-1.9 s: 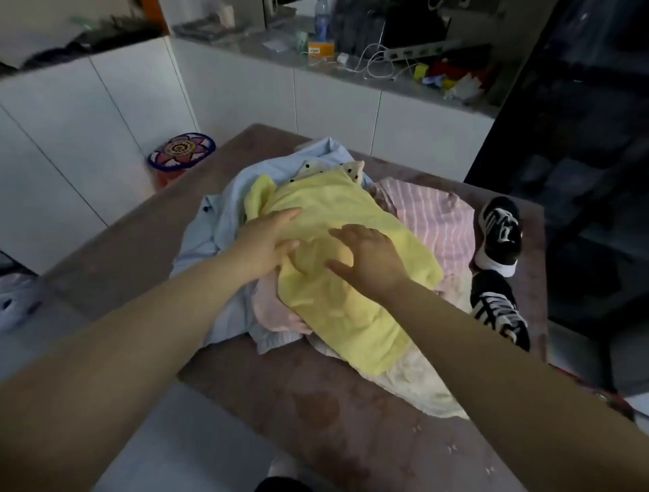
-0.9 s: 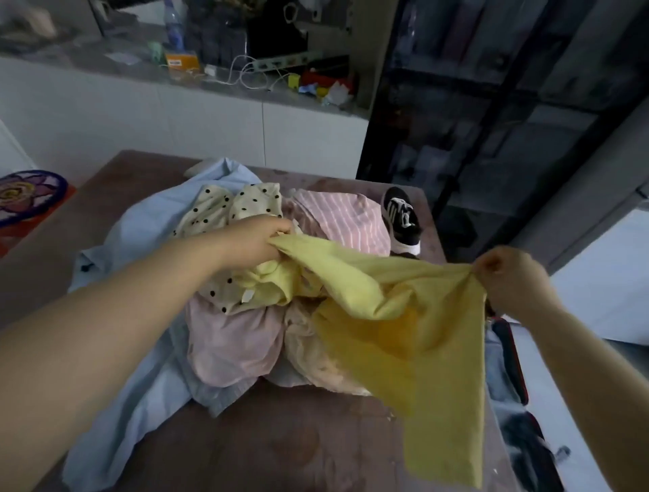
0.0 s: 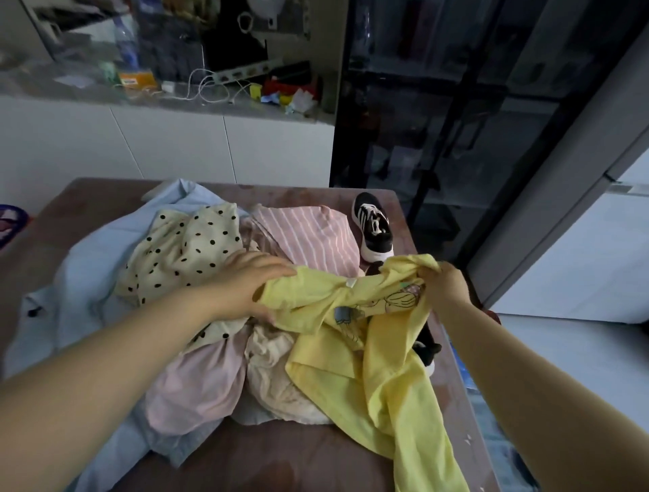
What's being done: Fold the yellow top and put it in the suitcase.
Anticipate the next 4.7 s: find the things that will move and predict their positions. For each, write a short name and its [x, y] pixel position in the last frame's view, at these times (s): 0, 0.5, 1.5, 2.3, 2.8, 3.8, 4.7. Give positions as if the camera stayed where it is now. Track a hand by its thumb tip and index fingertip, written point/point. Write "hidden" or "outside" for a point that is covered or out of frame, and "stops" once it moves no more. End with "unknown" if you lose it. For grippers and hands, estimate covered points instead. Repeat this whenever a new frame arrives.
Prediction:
yellow printed top: [365, 340] [352, 309] [345, 301] [333, 306] [348, 339] [342, 359] [339, 355]
left hand: [284, 319]/[298, 267] [242, 199]/[253, 203] [314, 314]/[339, 305] [368, 455]/[371, 466] [302, 433]/[314, 437] [253, 387]/[282, 386] [293, 218]/[285, 191]
right hand: [424, 269]/[421, 271] [423, 230]/[415, 237] [297, 376]/[306, 361] unknown

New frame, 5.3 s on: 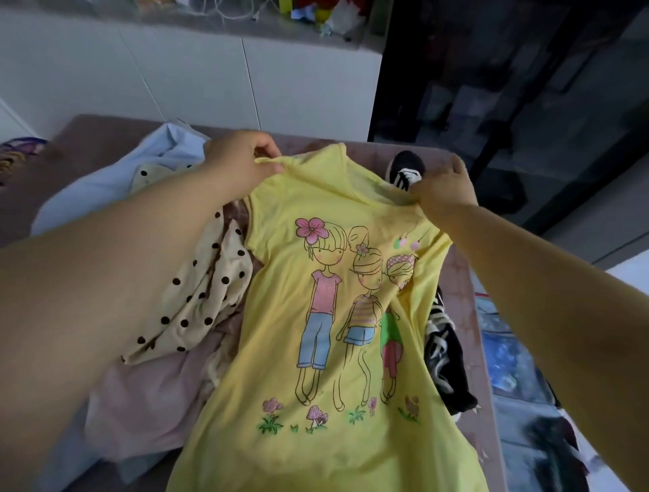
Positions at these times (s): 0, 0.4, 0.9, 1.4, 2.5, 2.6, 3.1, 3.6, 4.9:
yellow printed top: [340, 355] [336, 381] outside [301, 491] outside outside [296, 427] [306, 386] [334, 448]
left hand: [285, 164]/[280, 158] [242, 186]/[248, 155] [179, 433]/[184, 403] outside/[245, 463] [197, 376]/[195, 385] [180, 365]/[170, 376] [143, 328]/[138, 316] [170, 308]/[148, 305] [268, 298]/[251, 312]
right hand: [425, 194]/[416, 191] [488, 196]/[486, 191] outside/[413, 489] outside [399, 460]/[409, 446] [429, 457]/[453, 455] [498, 332]/[511, 303] [400, 329]/[440, 299] [334, 487]/[346, 475]

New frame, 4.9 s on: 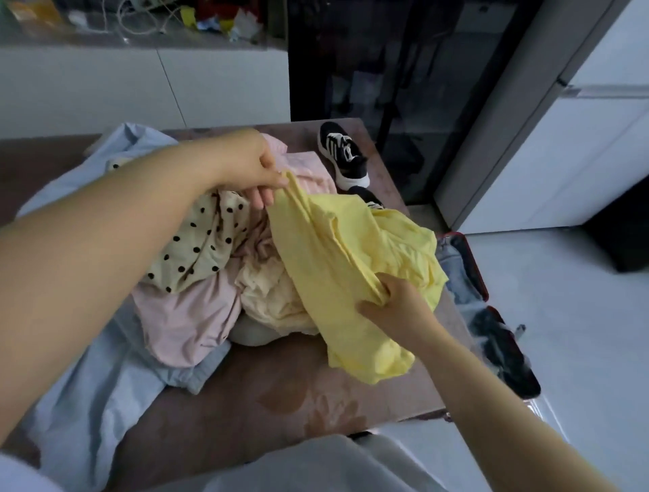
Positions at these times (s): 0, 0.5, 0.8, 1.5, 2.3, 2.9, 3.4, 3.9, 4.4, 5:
yellow printed top: [350, 269] [374, 265] [367, 266] [385, 281] [389, 343] [385, 338] [380, 355] [383, 353] [376, 351] [378, 378]
left hand: [286, 186]/[277, 198] [348, 197]/[340, 168] [313, 211]/[288, 193] [264, 269]/[256, 269] [361, 390]/[357, 309] [385, 372]/[349, 349] [369, 368]/[368, 331] [358, 303]/[361, 278] [353, 354]/[332, 313] [364, 339]/[360, 341]
right hand: [355, 300]/[361, 291] [426, 241]/[438, 230] [412, 269]/[425, 259] [452, 267]/[449, 249] [325, 393]/[349, 320] [445, 375]/[448, 389] [416, 353]/[421, 292] [439, 335]/[425, 317] [410, 341]/[428, 300] [431, 363]/[438, 343]

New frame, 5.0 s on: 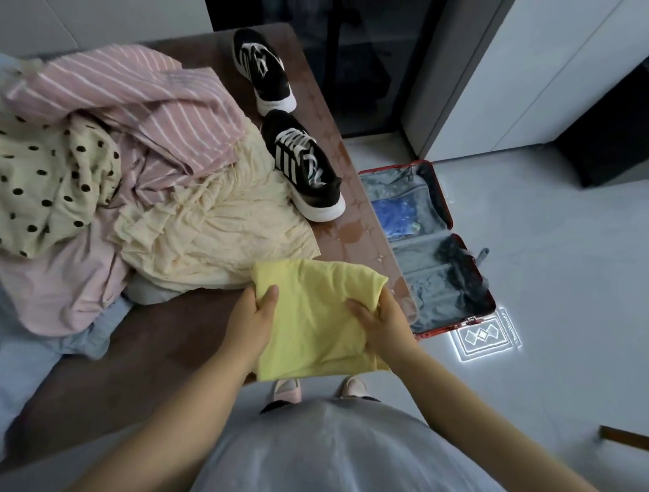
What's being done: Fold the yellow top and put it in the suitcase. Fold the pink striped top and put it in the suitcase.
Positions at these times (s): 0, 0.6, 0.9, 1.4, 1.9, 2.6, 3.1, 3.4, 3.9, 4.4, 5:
yellow printed top: [316, 318] [463, 278] [464, 284] [394, 283] [371, 280] [376, 280] [376, 280] [376, 280] hidden hidden hidden
pink striped top: [147, 117] [147, 117] [147, 117] [147, 117] [147, 117] [147, 117] [147, 117] [147, 117] [147, 117] [170, 132] [251, 131]
left hand: [276, 283]/[276, 285] [474, 239]/[466, 238] [482, 267]/[454, 256] [390, 277]/[376, 271] [380, 287]/[373, 277] [452, 242]/[435, 229] [443, 238]/[418, 216] [251, 301]/[220, 265] [154, 199]/[121, 154] [64, 120]/outside [172, 102]/[175, 101]
right hand: [347, 301]/[360, 279] [535, 251]/[532, 241] [518, 247]/[509, 244] [422, 266]/[423, 251] [393, 286]/[389, 273] [475, 244]/[464, 225] [437, 239]/[425, 224] [322, 259]/[312, 239] [220, 183]/[213, 162] [144, 68]/[146, 72] [330, 77]/[322, 78]

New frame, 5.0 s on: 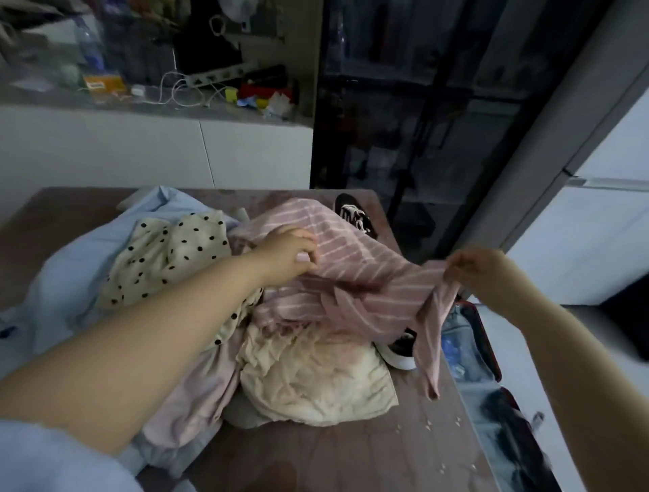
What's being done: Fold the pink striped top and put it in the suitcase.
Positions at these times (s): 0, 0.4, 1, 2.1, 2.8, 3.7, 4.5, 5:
pink striped top: [345, 274] [327, 294] [314, 299] [319, 326] [347, 174] [272, 323] [296, 335] [304, 338]
left hand: [318, 263]/[317, 261] [313, 296]/[323, 269] [291, 269]/[291, 226] [283, 291]/[288, 278] [197, 12]/[200, 37] [160, 277]/[164, 272] [237, 333]/[230, 319] [253, 260]/[248, 263]
right hand: [447, 272]/[443, 274] [386, 378]/[383, 378] [338, 267]/[350, 244] [343, 304]/[365, 273] [517, 61]/[527, 69] [341, 334]/[358, 292] [346, 335]/[363, 298] [401, 318]/[419, 321]

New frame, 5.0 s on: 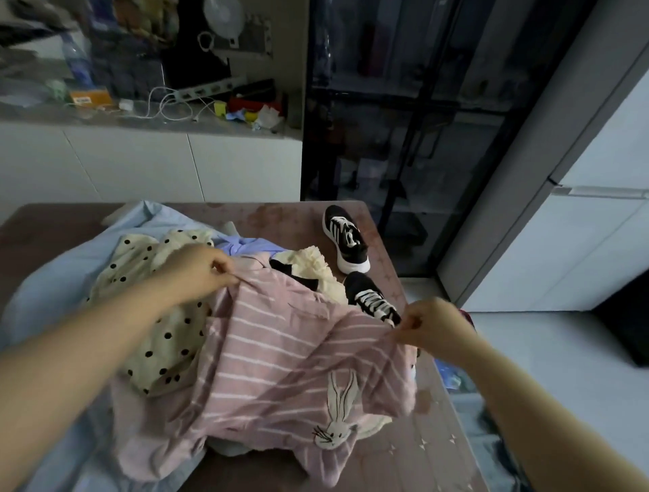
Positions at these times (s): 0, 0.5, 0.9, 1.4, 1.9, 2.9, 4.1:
pink striped top: [294, 355] [279, 281] [288, 304] [312, 302] [312, 306] [319, 360] [312, 375]
left hand: [238, 277]/[232, 280] [196, 164]/[192, 168] [260, 358]/[249, 344] [237, 278]/[244, 266] [258, 303]/[262, 280] [207, 367]/[234, 375] [239, 271]/[243, 252]
right hand: [391, 334]/[409, 337] [380, 209]/[385, 217] [316, 401]/[342, 367] [381, 324]/[388, 323] [362, 334]/[361, 322] [406, 360]/[401, 367] [391, 297]/[402, 299]

